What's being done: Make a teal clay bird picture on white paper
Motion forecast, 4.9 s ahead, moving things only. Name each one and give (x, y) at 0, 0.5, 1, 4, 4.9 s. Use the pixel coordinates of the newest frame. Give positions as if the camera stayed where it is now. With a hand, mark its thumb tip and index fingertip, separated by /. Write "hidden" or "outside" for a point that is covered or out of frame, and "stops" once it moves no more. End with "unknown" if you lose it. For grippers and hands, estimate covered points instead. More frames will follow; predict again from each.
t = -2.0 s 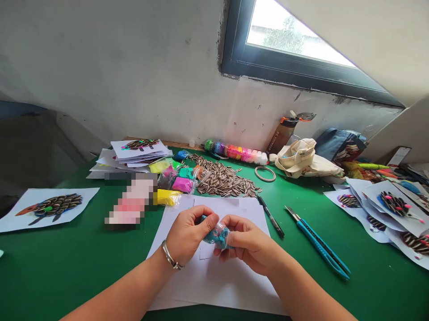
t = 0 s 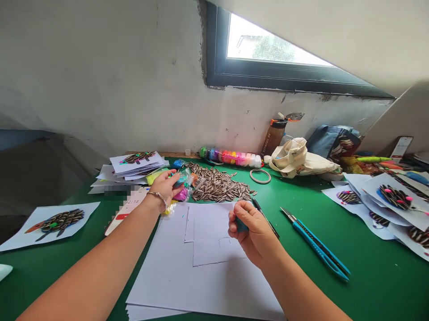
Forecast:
teal clay piece: (241, 224) (242, 229) hidden (204, 257) (197, 253)
left hand: (183, 173)/(178, 171) (203, 190)/(204, 190) (196, 215)/(218, 202) (197, 206)/(223, 207) (188, 199)/(217, 204)
right hand: (237, 205)/(237, 209) (234, 204)/(226, 206) (183, 257)/(184, 216) (223, 216)/(203, 195) (214, 257)/(198, 252)

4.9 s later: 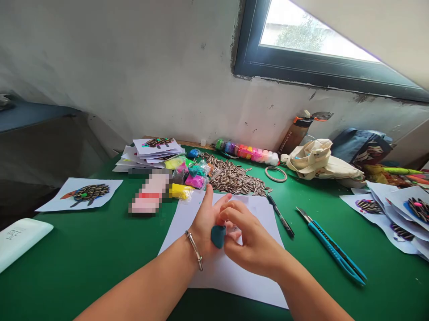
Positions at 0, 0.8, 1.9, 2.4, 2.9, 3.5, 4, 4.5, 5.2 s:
teal clay piece: (218, 235) (241, 196) (237, 198) (236, 201) (238, 202) (239, 205) (238, 204) (235, 203) (235, 200)
left hand: (210, 184)/(234, 194) (247, 208)/(243, 205) (240, 200)/(237, 200) (241, 200)/(237, 202) (240, 199)/(235, 198) (244, 202)/(238, 204) (240, 198)/(234, 202) (239, 198)/(235, 199) (236, 196)/(230, 198)
right hand: (235, 241)/(222, 234) (243, 197)/(245, 194) (237, 200)/(235, 200) (237, 200)/(233, 199) (241, 196)/(237, 199) (239, 198)/(236, 199) (238, 197)/(235, 198) (239, 197)/(237, 203) (237, 198)/(235, 198)

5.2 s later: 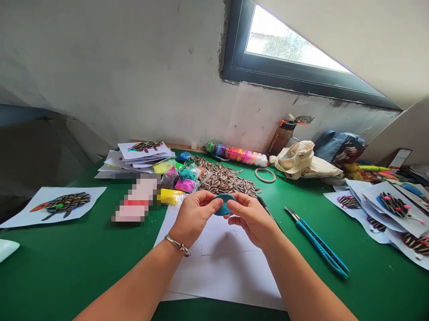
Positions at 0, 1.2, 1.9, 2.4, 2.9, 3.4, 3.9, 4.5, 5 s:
left hand: (226, 200)/(220, 202) (230, 202)/(224, 209) (230, 205)/(227, 211) (230, 203)/(224, 212) (227, 200)/(223, 206) (224, 199)/(222, 201) (225, 203)/(221, 202) (228, 207)/(223, 207) (228, 206)/(225, 207)
right hand: (226, 202)/(225, 201) (224, 209)/(222, 211) (226, 205)/(223, 207) (229, 200)/(226, 202) (227, 199)/(225, 205) (227, 200)/(226, 209) (225, 203)/(225, 208) (222, 210)/(221, 209) (226, 209)/(223, 208)

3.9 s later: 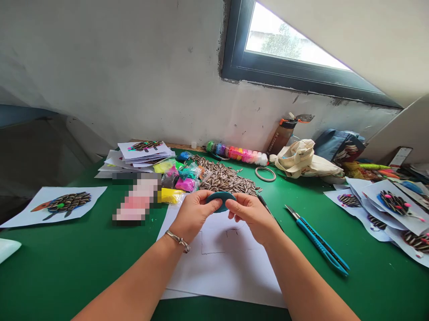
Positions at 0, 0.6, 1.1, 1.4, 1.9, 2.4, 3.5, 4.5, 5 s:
teal clay piece: (221, 200) (222, 200) (225, 199) (224, 199) (225, 197) stops
left hand: (225, 201)/(222, 201) (228, 205)/(223, 206) (229, 204)/(225, 206) (229, 203)/(223, 208) (230, 204)/(224, 212) (233, 205)/(225, 214) (232, 203)/(227, 211) (229, 206)/(223, 208) (227, 201)/(223, 205)

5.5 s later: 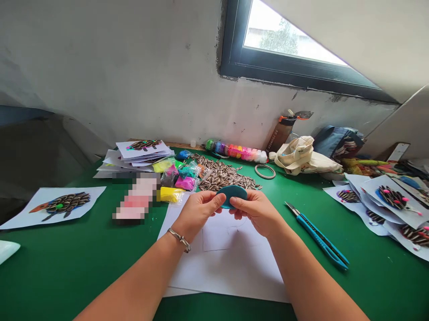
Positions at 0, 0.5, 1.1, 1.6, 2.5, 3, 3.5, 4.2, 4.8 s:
teal clay piece: (232, 195) (231, 198) (233, 200) (231, 201) (230, 206) (229, 203) (230, 200) (225, 198) (225, 198)
left hand: (228, 194)/(225, 201) (231, 198)/(226, 205) (231, 197)/(226, 206) (232, 197)/(225, 211) (228, 197)/(223, 208) (223, 190)/(222, 196) (228, 195)/(220, 191) (224, 195)/(218, 193) (229, 203)/(223, 191)
right hand: (231, 199)/(229, 203) (236, 192)/(234, 201) (239, 189)/(243, 204) (237, 189)/(234, 194) (233, 195)/(233, 200) (234, 194)/(233, 199) (235, 194)/(233, 198) (231, 202)/(228, 193) (227, 206)/(227, 188)

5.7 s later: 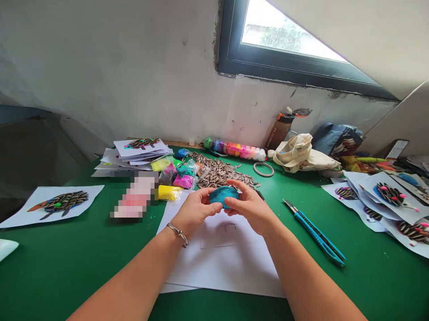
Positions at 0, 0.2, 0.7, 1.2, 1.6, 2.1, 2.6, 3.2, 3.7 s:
teal clay piece: (224, 196) (225, 196) (225, 201) (226, 214) stops
left hand: (226, 206)/(223, 193) (226, 206)/(223, 192) (220, 198)/(221, 202) (215, 208)/(218, 213) (211, 204)/(214, 210) (210, 214)/(217, 221) (210, 219)/(219, 220) (211, 220)/(216, 222) (213, 219)/(217, 221)
right hand: (225, 200)/(227, 182) (226, 200)/(227, 183) (230, 193)/(228, 192) (232, 206)/(230, 208) (231, 207)/(231, 210) (232, 205)/(231, 212) (233, 203)/(233, 214) (241, 205)/(240, 211) (240, 208)/(244, 213)

